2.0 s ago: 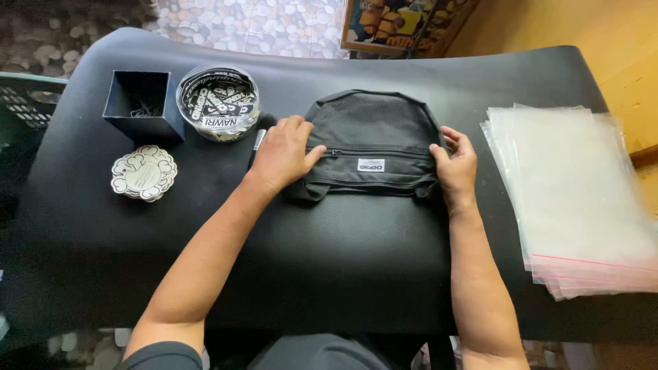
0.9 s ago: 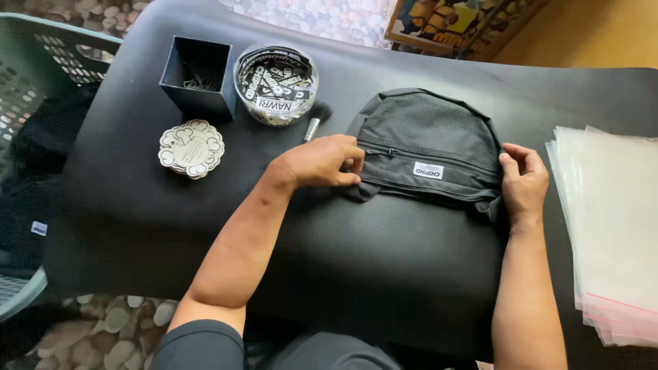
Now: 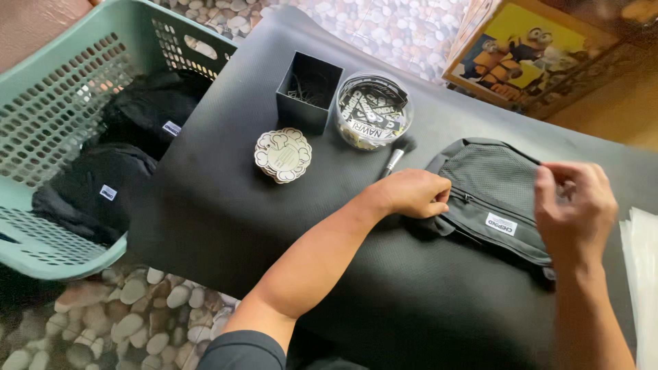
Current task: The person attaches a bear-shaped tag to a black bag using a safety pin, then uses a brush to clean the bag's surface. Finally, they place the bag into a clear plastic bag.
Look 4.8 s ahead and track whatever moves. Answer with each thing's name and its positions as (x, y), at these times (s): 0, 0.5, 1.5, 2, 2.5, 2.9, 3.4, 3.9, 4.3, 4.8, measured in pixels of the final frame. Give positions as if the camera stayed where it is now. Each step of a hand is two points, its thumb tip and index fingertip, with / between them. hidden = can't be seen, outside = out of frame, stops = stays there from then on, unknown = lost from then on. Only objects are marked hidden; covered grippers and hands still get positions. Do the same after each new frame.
black mesh-front bag: (496, 200) (515, 200) (518, 199) (493, 197) (512, 192) (514, 197) (511, 197) (509, 196) (507, 197) (512, 198)
thin tag string fastener: hidden hidden (313, 36) (477, 137) (467, 184) (464, 193) (462, 191) (455, 200) stops
left hand: (444, 210)/(436, 204) (435, 198)/(425, 193) (433, 199)/(417, 193) (444, 207)/(441, 201) (448, 198)/(448, 193) (455, 195)/(457, 194) (458, 194)/(457, 192) (434, 208)/(429, 203) (421, 205)/(417, 200) (428, 202)/(426, 200)
right hand: (547, 169)/(547, 169) (318, 82)/(333, 55) (324, 39)/(323, 38) (484, 129)/(485, 119) (482, 191)/(482, 184) (471, 200)/(471, 193) (464, 196)/(465, 189) (475, 197)/(464, 187) (476, 198)/(463, 193) (454, 216)/(458, 206)

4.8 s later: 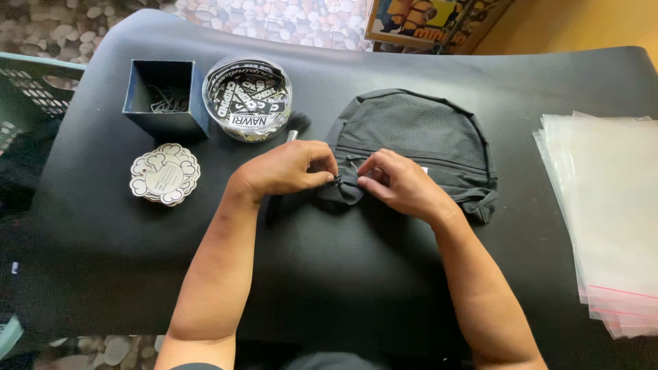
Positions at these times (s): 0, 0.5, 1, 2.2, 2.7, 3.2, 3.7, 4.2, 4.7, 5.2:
thin tag string fastener: (354, 165) (346, 178) (345, 176) (341, 179) (343, 179) (342, 168) (350, 168) (345, 173) stops
left hand: (330, 179)/(329, 176) (330, 179)/(330, 176) (330, 180)/(328, 175) (332, 182)/(335, 177) (339, 182)/(341, 173) (328, 166)/(334, 158) (343, 166)/(348, 163) (339, 156)/(342, 152) (339, 152)/(337, 150) (320, 150)/(310, 140)
right hand: (363, 184)/(363, 172) (357, 182)/(356, 178) (356, 184)/(357, 178) (350, 190)/(350, 180) (351, 187)/(351, 177) (363, 177)/(356, 170) (370, 169)/(361, 163) (371, 163)/(367, 154) (361, 168)/(353, 157) (361, 170)/(355, 160)

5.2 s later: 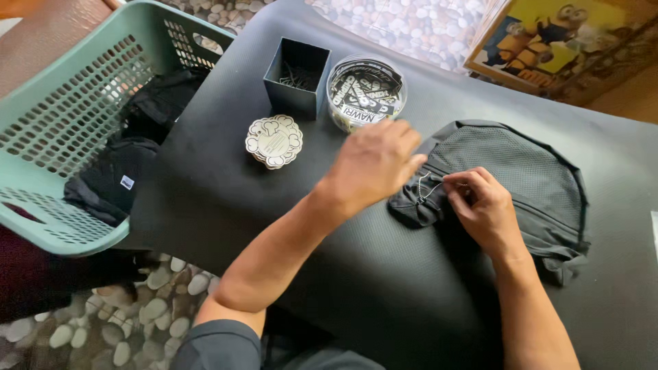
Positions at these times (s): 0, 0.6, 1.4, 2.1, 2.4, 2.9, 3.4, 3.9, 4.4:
thin tag string fastener: (426, 191) (426, 191) (427, 191) (428, 192) (438, 189) (438, 189) (435, 188) (441, 191) (438, 193)
bear-shaped paper tag: (273, 140) (275, 138) (270, 139) (433, 150) (454, 153) (483, 155) (472, 154) (473, 148) (464, 149)
left hand: (421, 159)/(413, 147) (290, 162)/(268, 131) (259, 136)/(262, 128) (436, 140)/(441, 115) (460, 143)/(466, 119) (436, 158)/(419, 156) (425, 183)/(411, 178) (436, 177)/(441, 166) (439, 172)/(438, 169)
right hand: (446, 190)/(444, 179) (447, 190)/(445, 182) (447, 190)/(445, 182) (452, 186)/(451, 174) (484, 181)/(484, 148) (503, 167)/(513, 162) (489, 170)/(488, 159) (487, 169)/(487, 158) (477, 172)/(477, 160)

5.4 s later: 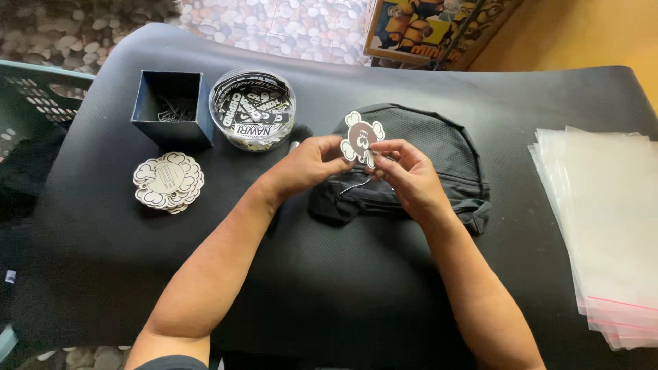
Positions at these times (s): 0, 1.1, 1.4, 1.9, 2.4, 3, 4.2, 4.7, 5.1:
thin tag string fastener: (354, 186) (352, 187) (352, 186) (352, 186) (352, 186) (351, 186) (351, 185) (344, 183) (370, 171)
bear-shaped paper tag: (362, 138) (362, 138) (359, 140) (361, 139) (358, 143) (363, 142) (350, 159) (347, 165) (341, 185)
left hand: (363, 162)/(362, 158) (357, 161)/(355, 160) (363, 161)/(357, 161) (366, 164)/(363, 161) (359, 166)/(355, 165) (335, 153)/(346, 141) (355, 166)/(351, 163) (357, 164)/(356, 159) (362, 173)/(362, 170)
right hand: (377, 158)/(374, 146) (379, 159)/(374, 147) (375, 161)/(370, 148) (374, 162)/(370, 152) (370, 164)/(369, 153) (364, 157)/(365, 150) (371, 186)/(374, 177) (374, 174)/(375, 172) (378, 170)/(382, 152)

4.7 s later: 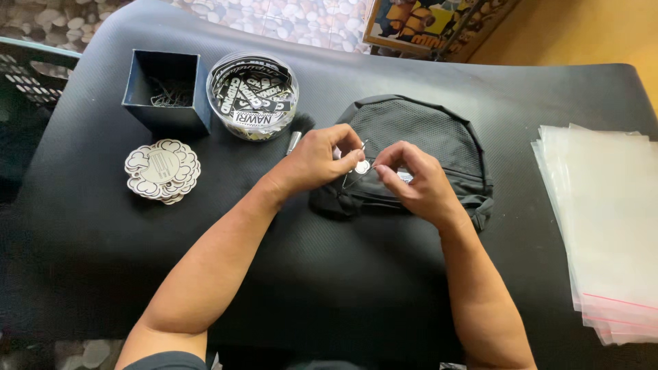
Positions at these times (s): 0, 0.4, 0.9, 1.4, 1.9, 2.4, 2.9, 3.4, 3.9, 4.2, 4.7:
thin tag string fastener: (347, 177) (374, 165) (373, 160) (378, 157) (377, 156) (377, 156) (376, 156) (376, 160) (371, 159) (371, 160) (368, 167)
bear-shaped paper tag: (351, 157) (344, 178) (346, 179) (347, 178) (345, 178) (345, 179) (345, 179) (345, 179) (344, 179) (345, 179) (352, 178)
left hand: (361, 157)/(360, 152) (366, 166)/(366, 163) (367, 167)/(368, 165) (374, 162)/(378, 159) (372, 161)/(374, 156) (376, 161)/(378, 156) (374, 161)/(376, 157) (376, 166)/(376, 161) (369, 162)/(371, 159) (369, 165)/(372, 163) (362, 181)/(362, 176)
right hand: (378, 168)/(379, 166) (383, 164)/(387, 146) (379, 162)/(377, 152) (382, 160)/(380, 147) (384, 154)/(382, 150) (381, 155)/(381, 151) (383, 158)/(379, 142) (380, 157)/(378, 154) (391, 155)/(386, 146) (381, 160)/(376, 160) (386, 166)/(378, 158)

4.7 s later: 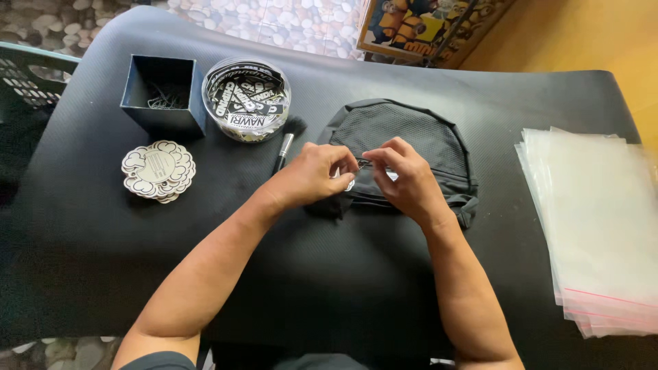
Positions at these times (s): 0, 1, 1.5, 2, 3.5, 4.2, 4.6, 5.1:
thin tag string fastener: (358, 168) (354, 163) (340, 169) (339, 167) (342, 167) (344, 166) (346, 164) (344, 160)
bear-shaped paper tag: (342, 178) (338, 166) (334, 164) (333, 164) (334, 163) (336, 163) stops
left hand: (353, 181)/(352, 176) (344, 172)/(342, 171) (339, 168)/(335, 170) (337, 168)/(334, 167) (342, 169)/(338, 167) (342, 171)/(340, 166) (344, 168)/(341, 163) (339, 159)/(336, 158)
right hand: (375, 166)/(367, 159) (366, 177)/(352, 158) (350, 172)/(340, 159) (350, 171)/(337, 156) (347, 173)/(338, 162) (352, 168)/(342, 161) (354, 166)/(346, 152) (343, 169)/(346, 167)

